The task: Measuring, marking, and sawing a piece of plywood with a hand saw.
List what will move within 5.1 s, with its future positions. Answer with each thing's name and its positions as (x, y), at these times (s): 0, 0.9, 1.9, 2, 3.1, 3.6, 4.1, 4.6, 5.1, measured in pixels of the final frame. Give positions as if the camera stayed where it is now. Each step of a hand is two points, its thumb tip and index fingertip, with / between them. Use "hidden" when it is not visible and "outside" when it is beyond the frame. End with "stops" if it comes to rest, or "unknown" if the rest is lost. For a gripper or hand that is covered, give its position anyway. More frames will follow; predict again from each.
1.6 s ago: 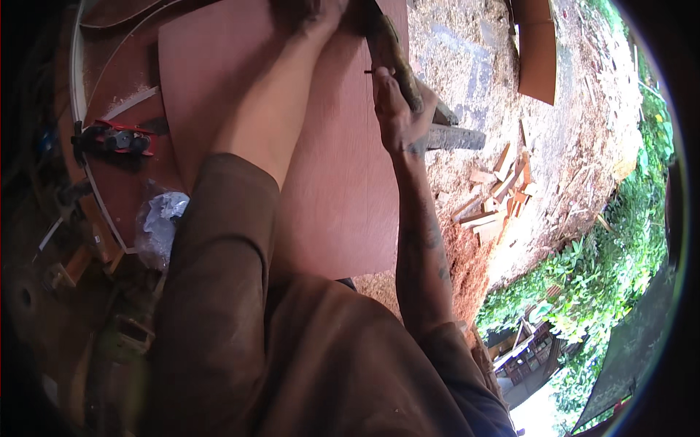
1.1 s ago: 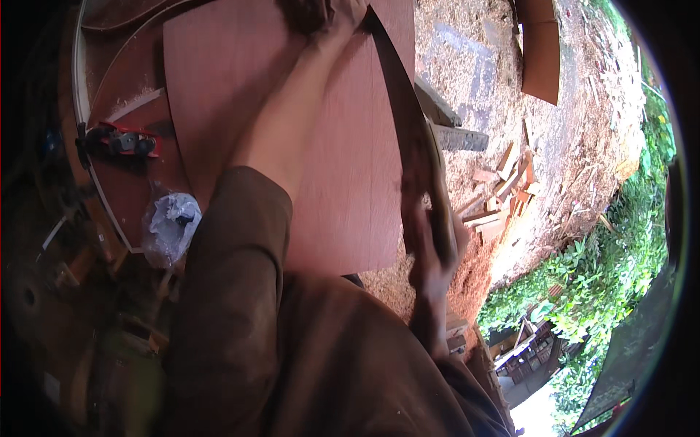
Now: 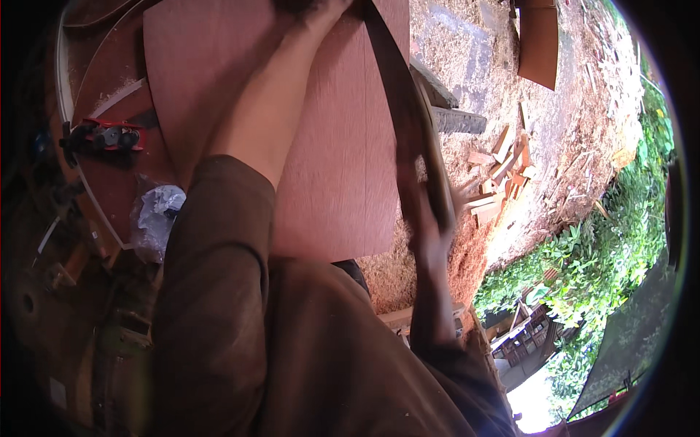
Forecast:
hand saw with wooden handle: (409, 118) (416, 178) (404, 170) (411, 193) (379, 65) (413, 211) (376, 45) (381, 42) (374, 29)
reddish plywood sheet: (287, 96) (287, 101) (283, 106) (283, 107) (283, 100) (281, 106) (282, 103) (280, 97) (278, 83)
right hand: (408, 162)/(403, 154) (412, 245)/(412, 225) (398, 239)/(396, 222) (399, 248)/(397, 231) (373, 121)/(373, 119) (410, 278)/(411, 259) (365, 69)/(367, 75) (371, 66)/(372, 66) (363, 50)/(366, 57)

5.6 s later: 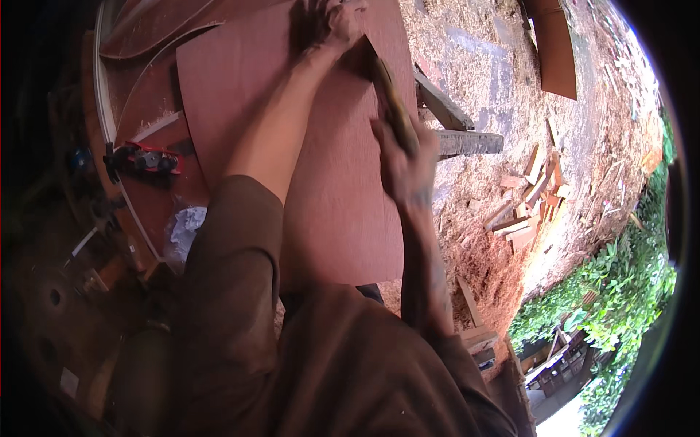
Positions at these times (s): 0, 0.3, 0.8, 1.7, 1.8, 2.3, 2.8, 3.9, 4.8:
hand saw with wooden handle: (385, 85) (421, 242) (387, 97) (419, 253) (412, 214) (419, 250) (410, 210) (426, 265) (423, 258)
reddish plywood sheet: (301, 118) (308, 131) (304, 130) (309, 135) (307, 135) (307, 137) (308, 134) (304, 123) (302, 123)
left hand: (361, 5)/(359, 1) (357, 4)/outside (376, 28)/(381, 26) (367, 25)/(375, 25) (369, 26)/(377, 25) (371, 28)/(376, 25) (367, 22)/(372, 21) (380, 46)/(381, 42) (376, 43)/(377, 40)
right hand: (383, 135)/(384, 129) (419, 327)/(420, 325) (388, 148)/(389, 147) (417, 314)/(419, 292) (412, 271)/(409, 257) (417, 325)/(420, 320) (411, 269)/(411, 264) (429, 344)/(427, 335) (428, 337)/(427, 335)

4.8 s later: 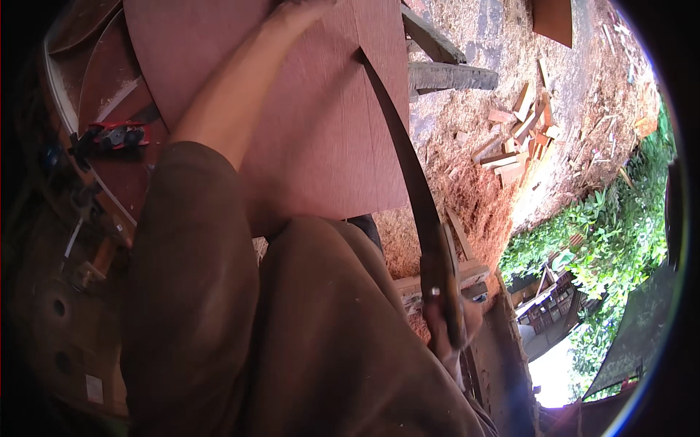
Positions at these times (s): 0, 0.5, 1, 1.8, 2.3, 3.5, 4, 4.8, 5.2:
hand saw with wooden handle: (420, 202) (376, 69) (408, 177) (390, 108) (371, 68) (391, 77) (392, 78) (373, 60) (357, 20)
reddish plywood sheet: (273, 63) (273, 64) (274, 63) (274, 65) (271, 69) (271, 46) (272, 51) (263, 23) outside
left hand: outside outside outside outside outside (365, 25)/(375, 11) (367, 29)/(376, 13) (354, 10)/outside outside
right hand: (430, 287)/(428, 285) (376, 116)/(374, 113) (414, 254)/(416, 249) (391, 188)/(390, 187) (368, 101)/(370, 106) (403, 108)/(400, 115) (406, 105)/(403, 115) (374, 88)/(374, 95) (355, 43)/(356, 46)

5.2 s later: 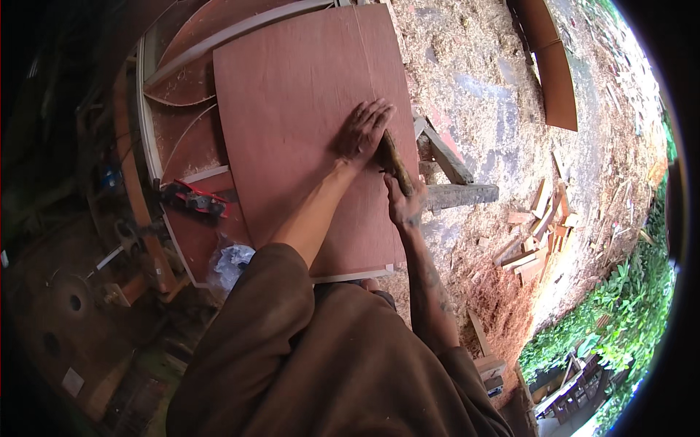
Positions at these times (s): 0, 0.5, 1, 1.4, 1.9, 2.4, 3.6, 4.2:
hand saw with wooden handle: (392, 158) (395, 161) (417, 257) (396, 174) (397, 174) (394, 169) (400, 167) (414, 245)
reddish plywood sheet: (313, 129) (313, 130) (319, 147) (320, 148) (321, 153) (322, 154) (324, 149) (326, 159)
left hand: (380, 123)/(392, 106) (377, 118)/(387, 94) (381, 119)/(387, 91) (381, 111)/(384, 90) (379, 112)/(385, 92) (381, 119)/(391, 103) (385, 114)/(396, 99) (387, 119)/(393, 98)
right hand: (389, 177)/(390, 178) (394, 195)/(396, 199) (423, 345)/(425, 347) (400, 221)/(399, 211) (404, 217)/(401, 217) (390, 201)/(391, 201) (393, 200)/(397, 194) (412, 284)/(411, 281)

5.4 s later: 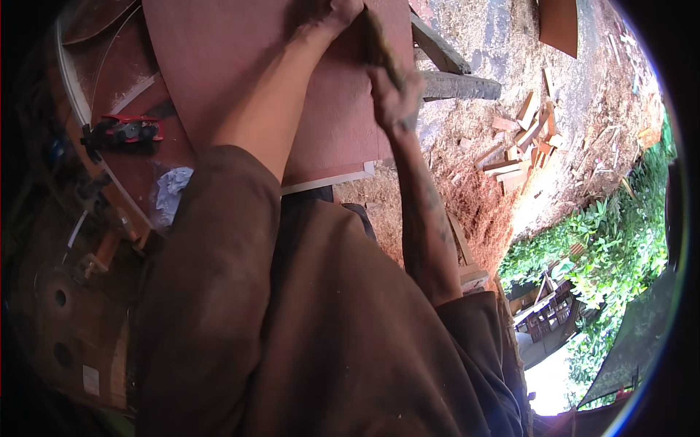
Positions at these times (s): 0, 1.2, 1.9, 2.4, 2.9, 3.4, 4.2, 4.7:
hand saw with wooden handle: (378, 44) (379, 48) (407, 173) (379, 62) (375, 54) (411, 189) (375, 47) (412, 203)
reddish plywood sheet: (278, 35) (276, 29) (277, 34) (269, 8) (272, 14) (279, 35) (278, 46) (280, 44)
left hand: outside outside outside (357, 17)/outside (359, 63)/(345, 32) (354, 61)/(349, 33) stops
right hand: (376, 81)/(376, 83) (370, 68)/(374, 68) (407, 219)/(409, 224) (377, 95)/(376, 96) (369, 73)/(372, 66) (412, 250)/(409, 246) (369, 62)/(373, 51) (411, 276)/(412, 278)

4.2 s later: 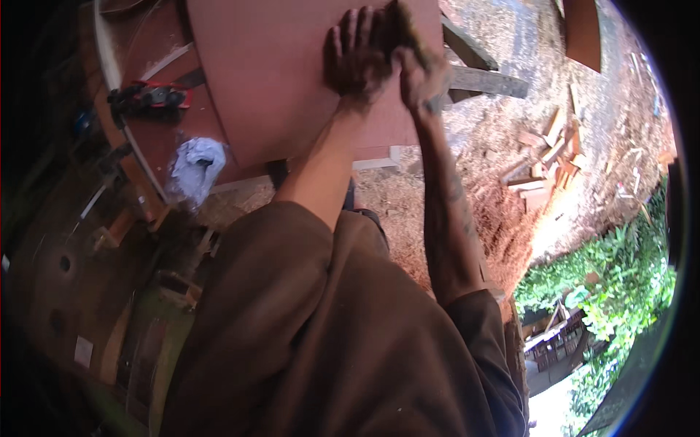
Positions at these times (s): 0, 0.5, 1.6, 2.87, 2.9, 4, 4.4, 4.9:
hand saw with wooden handle: (405, 31) (437, 191) (438, 179) (426, 110) (427, 110) (416, 46) stops
reddish plywood sheet: (312, 27) (314, 24) (315, 32) outside outside outside outside outside
left hand: (388, 46)/(381, 17) (386, 41)/(381, 15) (391, 47)/(386, 17) (388, 40)/(381, 10) (388, 40)/(381, 10) outside (387, 18)/outside (394, 22)/outside
right hand: (399, 43)/(404, 36) (431, 269)/(433, 272) (435, 264)/(437, 266) (441, 180)/(439, 186) (443, 176)/(440, 184) (426, 101)/(425, 105) (431, 85)/(428, 92) (427, 91)/(429, 108)

